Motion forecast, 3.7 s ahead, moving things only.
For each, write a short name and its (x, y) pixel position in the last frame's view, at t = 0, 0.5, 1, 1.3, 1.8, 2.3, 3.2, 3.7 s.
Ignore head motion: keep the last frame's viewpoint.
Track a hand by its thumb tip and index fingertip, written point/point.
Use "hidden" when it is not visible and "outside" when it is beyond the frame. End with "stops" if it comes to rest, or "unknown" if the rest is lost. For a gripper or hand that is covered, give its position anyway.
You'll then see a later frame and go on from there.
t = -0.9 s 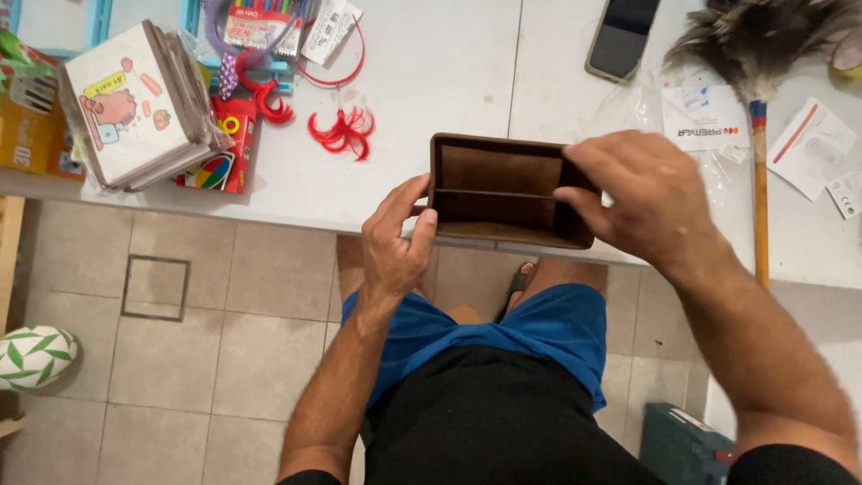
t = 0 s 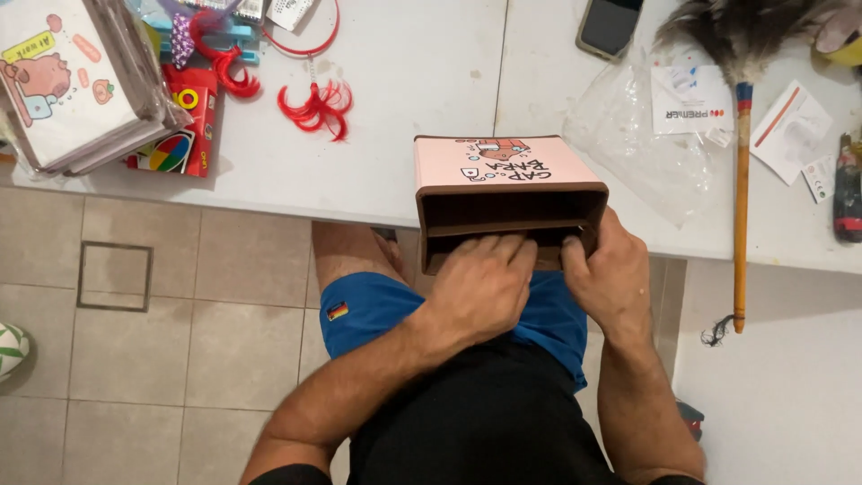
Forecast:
pink capybara organizer box with brown interior: (509, 199) (511, 190) (512, 184) (513, 185) (511, 186) (513, 178) stops
left hand: (532, 271)/(534, 252) (568, 265)/(524, 246) (564, 268)/(525, 234) (559, 268)/(519, 234) (558, 264)/(522, 232) (544, 260)/(517, 244) (550, 260)/(516, 239) (521, 263)/(517, 235)
right hand: (574, 230)/(583, 208) (584, 224)/(586, 216) (581, 219)/(584, 210) (580, 218)/(583, 211) (572, 207)/(604, 167) (566, 201)/(570, 203) (571, 196)/(569, 199) (560, 208)/(570, 197)

